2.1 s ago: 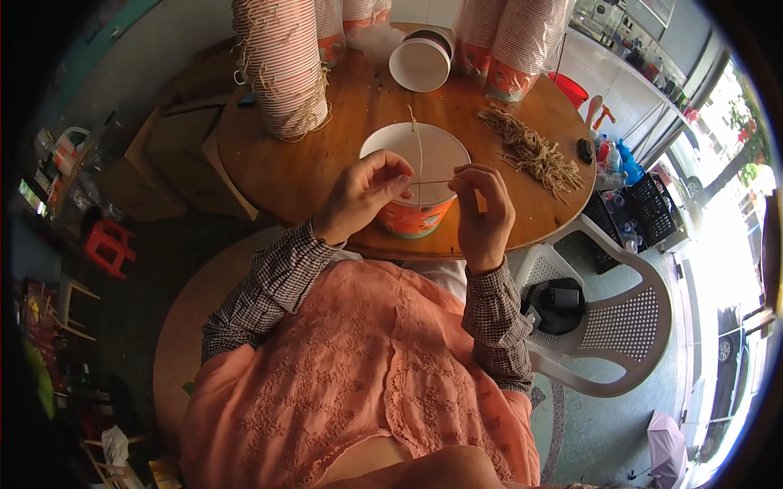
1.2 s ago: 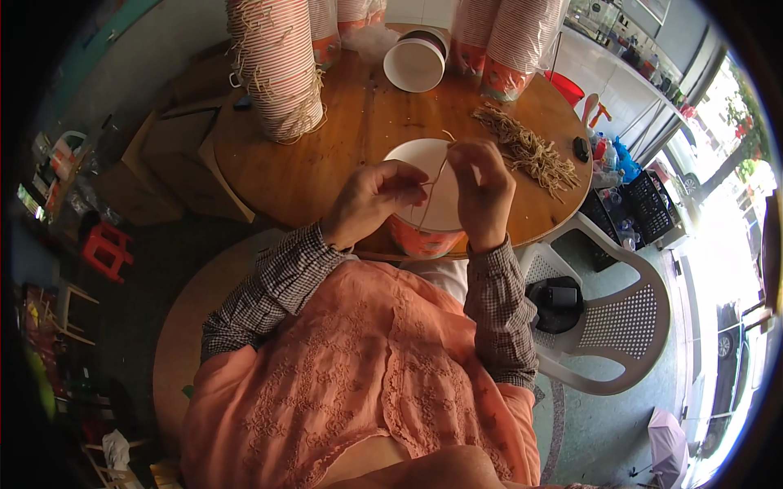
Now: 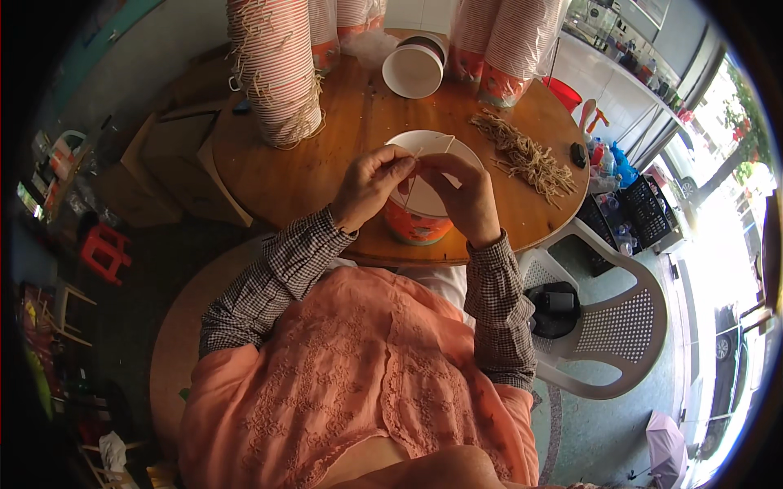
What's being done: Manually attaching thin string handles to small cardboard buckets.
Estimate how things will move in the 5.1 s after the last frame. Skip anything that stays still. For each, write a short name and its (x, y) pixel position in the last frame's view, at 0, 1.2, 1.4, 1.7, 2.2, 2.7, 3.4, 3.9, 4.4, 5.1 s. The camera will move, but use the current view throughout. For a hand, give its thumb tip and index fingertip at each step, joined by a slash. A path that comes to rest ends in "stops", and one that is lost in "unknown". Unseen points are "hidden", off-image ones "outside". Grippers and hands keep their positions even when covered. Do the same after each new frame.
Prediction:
orange cardboard bucket: (427, 187) (424, 189) (418, 188) (412, 189) (411, 189) (414, 191) (420, 192) (417, 183) (407, 179) outside
thin tan string: (416, 169) (417, 180) (414, 179) (412, 178) (420, 176) (422, 182) (426, 175) (449, 185) (427, 198) hidden
left hand: (412, 160)/(420, 161) (409, 170)/(414, 165) (407, 167)/(415, 172) (403, 165)/(414, 170) (414, 178)/(420, 178) (409, 196)/(407, 193) (424, 186)/(426, 185) (410, 224)/(408, 225) (402, 207)/(403, 200) outside
right hand: (430, 171)/(426, 161) (430, 178)/(429, 170) (425, 182)/(423, 172) (419, 179)/(418, 165) (427, 174)/(426, 168) (438, 165)/(438, 160) (434, 158)/(434, 151) (484, 122)/(487, 121) (460, 184)/(459, 191) (440, 243)/(437, 230)

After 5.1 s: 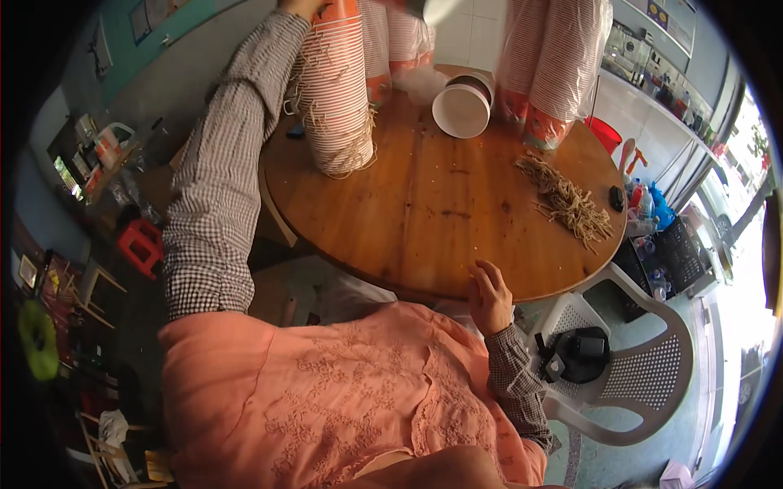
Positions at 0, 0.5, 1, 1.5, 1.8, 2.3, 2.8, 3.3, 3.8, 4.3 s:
orange cardboard bucket: (418, 7) outside outside outside outside hidden hidden hidden hidden hidden
orange cardboard bucket: (461, 110) (461, 110) (461, 110) (461, 110) (461, 110) (456, 109) (453, 110) (457, 114) (456, 119) (459, 136)
left hand: outside outside (314, 78)/(313, 90) (448, 158)/(445, 167) (457, 150)/(454, 156) (441, 128)/(433, 129) (466, 141)/(464, 140) (468, 154)/(469, 152) (470, 157)/(470, 155) (462, 182)/(464, 179)
right hand: (474, 280)/(473, 268) (474, 280)/(473, 266) (498, 254)/(495, 245) (526, 175)/(528, 174) (528, 178)/(531, 179) (492, 168)/(494, 165) (493, 159)/(493, 159) (487, 150)/(484, 150) (486, 151)/(484, 152) (495, 156)/(494, 158)

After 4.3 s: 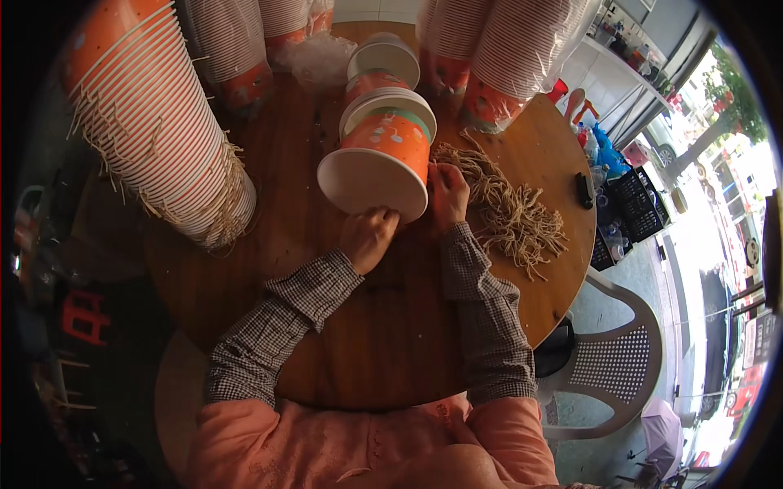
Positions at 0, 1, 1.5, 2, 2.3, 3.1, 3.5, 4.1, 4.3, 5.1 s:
orange cardboard bucket: (379, 165) (382, 164) (385, 165) (394, 164) (402, 163) (383, 152) (395, 155) (392, 152) (393, 152) (385, 153)
thin tan string: (423, 182) (444, 211) (419, 221) (417, 224) (459, 201) (404, 206) (406, 204) (395, 204) stops
left hand: (391, 220)/(392, 215) (413, 218)/(409, 237) (401, 226)/(405, 219) (408, 227)/(406, 215) (406, 230)/(405, 206) (389, 211)/(388, 191) (388, 204)/(387, 186) (385, 194)/(384, 190) (386, 195)/(385, 189) (389, 197)/(390, 197)
right hand: (433, 165)/(432, 165) (419, 228)/(418, 222) (423, 223)/(424, 216) (428, 223)/(429, 217) (465, 205)/(465, 202) (411, 211)/(409, 209) (415, 209)/(414, 206) (401, 211)/(403, 207) stops

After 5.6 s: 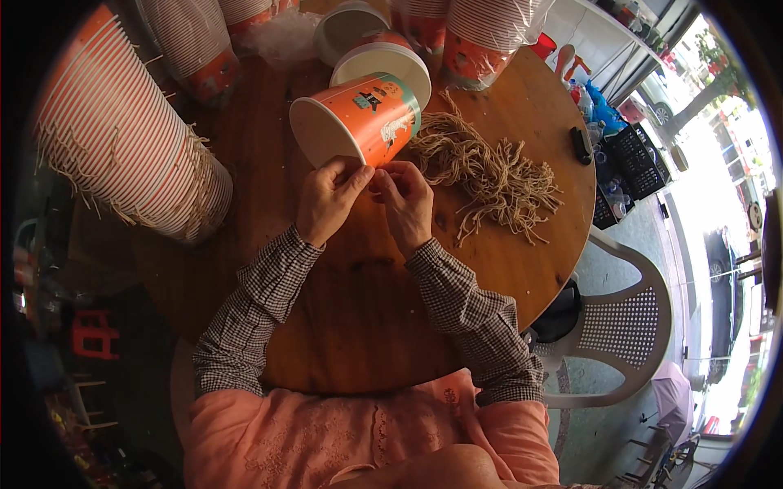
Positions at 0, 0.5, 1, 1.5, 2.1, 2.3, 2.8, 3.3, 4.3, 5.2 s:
orange cardboard bucket: (356, 121) (356, 128) (345, 131) (349, 133) (345, 130) (360, 137) (359, 127) (357, 125) (362, 104) (397, 135)
thin tan string: (376, 172) (366, 187) (380, 183) (385, 184) (406, 177) (434, 176) (416, 179) (441, 191) (389, 192) (391, 188)
pile of tan strings: (492, 172) (492, 172) (492, 172) (492, 172) (478, 174) (496, 159) (503, 149) (496, 160) stops
left hand: (369, 168)/(371, 169) (359, 177)/(363, 173) (369, 183)/(371, 177) (373, 186)/(376, 174) (356, 167)/(358, 164) (353, 176)/(352, 171) (321, 184)/(323, 183) (337, 192)/(340, 186) (373, 163)/(375, 160) (379, 175)/(388, 175)
right hand: (379, 171)/(380, 171) (372, 180)/(374, 179) (380, 179)/(379, 180) (383, 183)/(383, 182) (428, 174)/(429, 167) (472, 161)/(474, 156) (523, 152)/(521, 141) (386, 201)/(385, 189) (398, 196)/(400, 194) (389, 197)/(399, 180)

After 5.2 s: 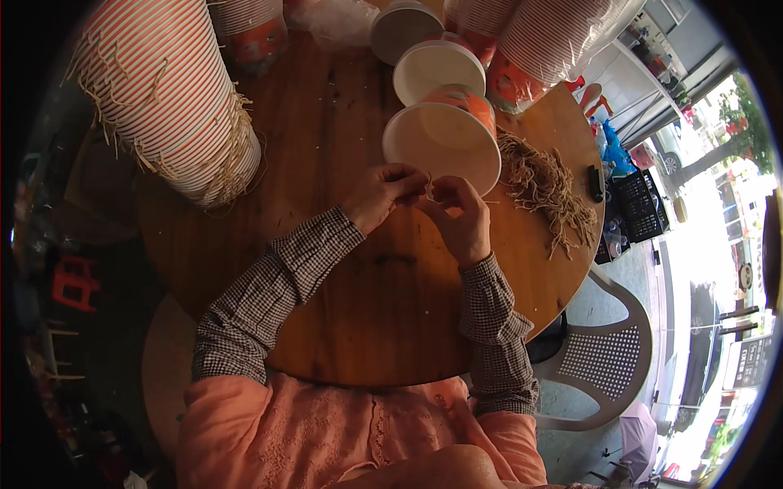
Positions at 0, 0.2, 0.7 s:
orange cardboard bucket: (445, 141) (470, 158) (509, 177)
right hand: (427, 198)/(438, 184) (434, 193)/(440, 185) (448, 190)/(448, 189)

